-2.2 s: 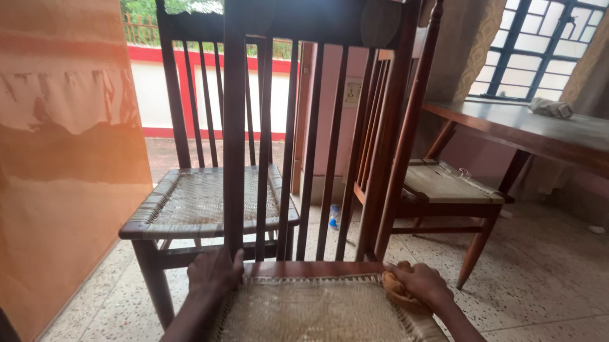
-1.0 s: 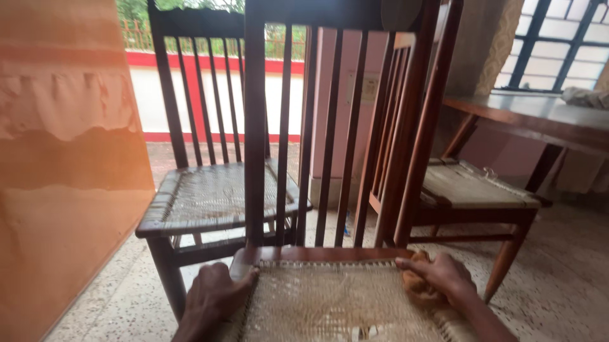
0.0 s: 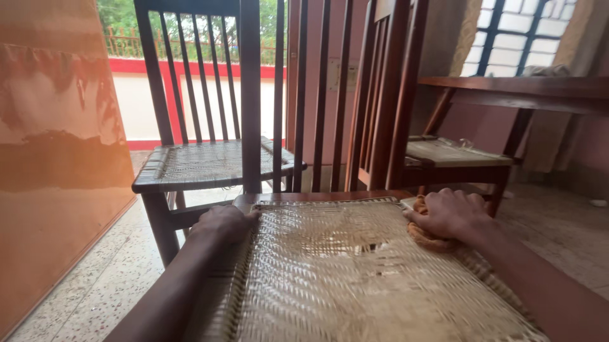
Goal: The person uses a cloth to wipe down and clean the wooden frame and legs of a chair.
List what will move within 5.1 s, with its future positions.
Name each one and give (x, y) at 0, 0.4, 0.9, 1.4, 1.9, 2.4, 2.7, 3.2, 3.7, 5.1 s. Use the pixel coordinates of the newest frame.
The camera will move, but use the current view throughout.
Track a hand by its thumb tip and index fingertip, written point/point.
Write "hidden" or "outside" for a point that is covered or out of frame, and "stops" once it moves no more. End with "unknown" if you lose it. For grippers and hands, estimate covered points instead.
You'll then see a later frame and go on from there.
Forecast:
orange-brown cloth: (428, 228) (387, 270) outside outside outside outside outside outside outside hidden
left hand: (261, 212)/(234, 218) (245, 251)/(212, 245) outside outside outside outside outside outside outside outside
right hand: (406, 218)/(435, 225) (369, 234)/(388, 235) outside outside outside outside outside outside outside outside

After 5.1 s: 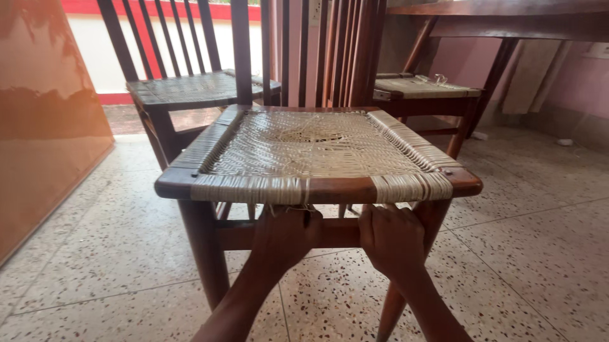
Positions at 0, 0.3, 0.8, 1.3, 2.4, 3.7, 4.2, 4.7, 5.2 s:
orange-brown cloth: hidden (256, 215) hidden hidden hidden (251, 242) (250, 239) (268, 222) (265, 224)
left hand: (315, 216)/(305, 226) (270, 215)/(263, 228) (334, 220)/(330, 217) (294, 203)/(286, 209) (289, 212)/(279, 216) (265, 181)/(255, 180) (264, 199)/(251, 196) (284, 218)/(270, 202) (279, 209)/(270, 206)

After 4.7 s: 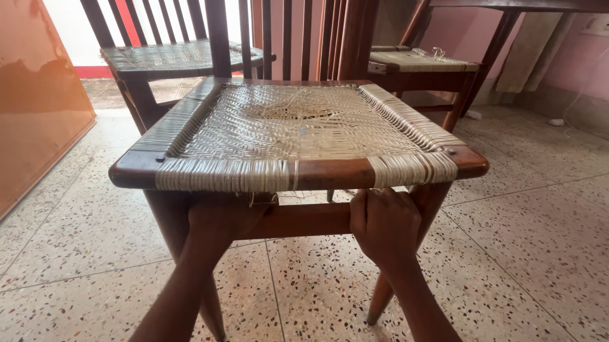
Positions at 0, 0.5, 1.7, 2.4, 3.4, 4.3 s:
orange-brown cloth: (255, 205) (251, 207) (323, 197) (352, 201) (467, 196) (418, 248)
left hand: (272, 201)/(256, 184) (267, 191)/(256, 188) (263, 200)/(253, 188) (272, 197)/(261, 195) (272, 199)/(262, 189) (273, 199)/(263, 196)
right hand: (361, 191)/(366, 210) (361, 191)/(368, 208) (324, 195)/(350, 194) (343, 196)/(359, 209) (448, 194)/(473, 198) (403, 246)/(425, 242)

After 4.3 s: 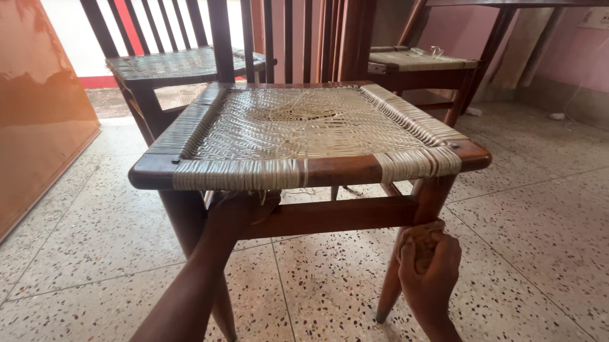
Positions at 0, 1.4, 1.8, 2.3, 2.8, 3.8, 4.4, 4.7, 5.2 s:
orange-brown cloth: (422, 243) (362, 234) (349, 225) (380, 212) (342, 216) (285, 214) (244, 213) (220, 214) (251, 212)
left hand: (279, 200)/(269, 197) (280, 195)/(266, 189) (281, 191)/(266, 189) (280, 194)/(268, 186) (270, 191)/(266, 182) (270, 204)/(262, 213) (156, 217)/(153, 207) (143, 187)/(195, 193) (150, 197)/(196, 199)
right hand: (408, 242)/(429, 238) (351, 230)/(360, 228) (332, 219)/(340, 216) (369, 201)/(387, 198) (321, 216)/(337, 206) (270, 224)/(283, 212) (233, 244)/(227, 232) (214, 239)/(210, 228) (244, 195)/(264, 213)

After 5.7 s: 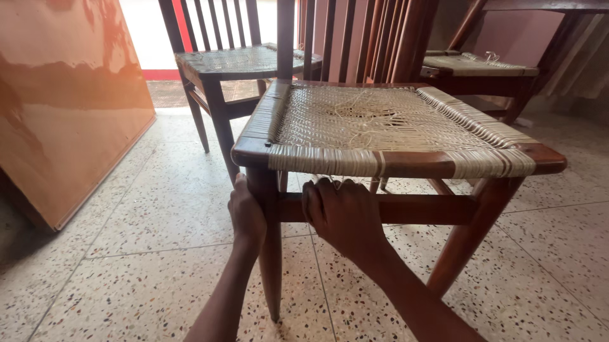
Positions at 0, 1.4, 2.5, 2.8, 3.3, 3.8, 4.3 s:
orange-brown cloth: (319, 195) (292, 201) (296, 197) (325, 193) (336, 193) (437, 197) (271, 215)
left hand: (236, 177)/(266, 190) (238, 179)/(269, 197) (242, 180)/(269, 190) (241, 180)/(268, 191) (242, 179)/(269, 197) (241, 178)/(265, 200) (238, 205)/(246, 203)
right hand: (313, 195)/(322, 191) (287, 203)/(291, 195) (306, 193)/(298, 190) (316, 173)/(318, 196) (323, 189)/(327, 184) (431, 182)/(435, 179) (283, 222)/(273, 212)

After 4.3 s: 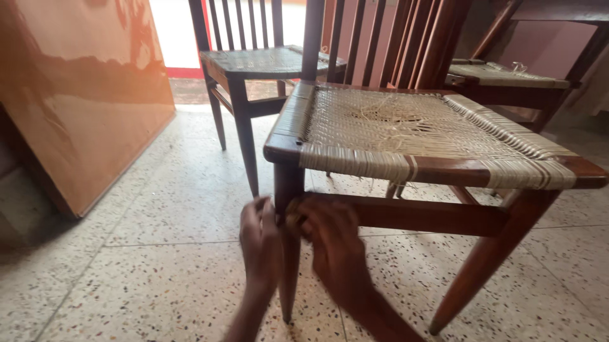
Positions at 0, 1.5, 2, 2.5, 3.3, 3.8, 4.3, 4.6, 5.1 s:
orange-brown cloth: (299, 217) (294, 142) (260, 151) (285, 173) (290, 186) (295, 179) (292, 260) (293, 226) (291, 255)
left hand: (263, 205)/(269, 203) (301, 143)/(295, 145) (235, 142)/(241, 131) (277, 157)/(274, 154) (318, 186)/(271, 183) (322, 173)/(277, 165) (309, 261)/(274, 252) (321, 228)/(273, 201) (310, 262)/(282, 239)
right hand: (310, 224)/(301, 214) (357, 130)/(366, 133) (359, 131)/(367, 135) (358, 131)/(367, 135) (361, 134)/(368, 141) (359, 134)/(365, 139) (362, 136)/(367, 142) (363, 135)/(368, 144) (362, 134)/(368, 148)

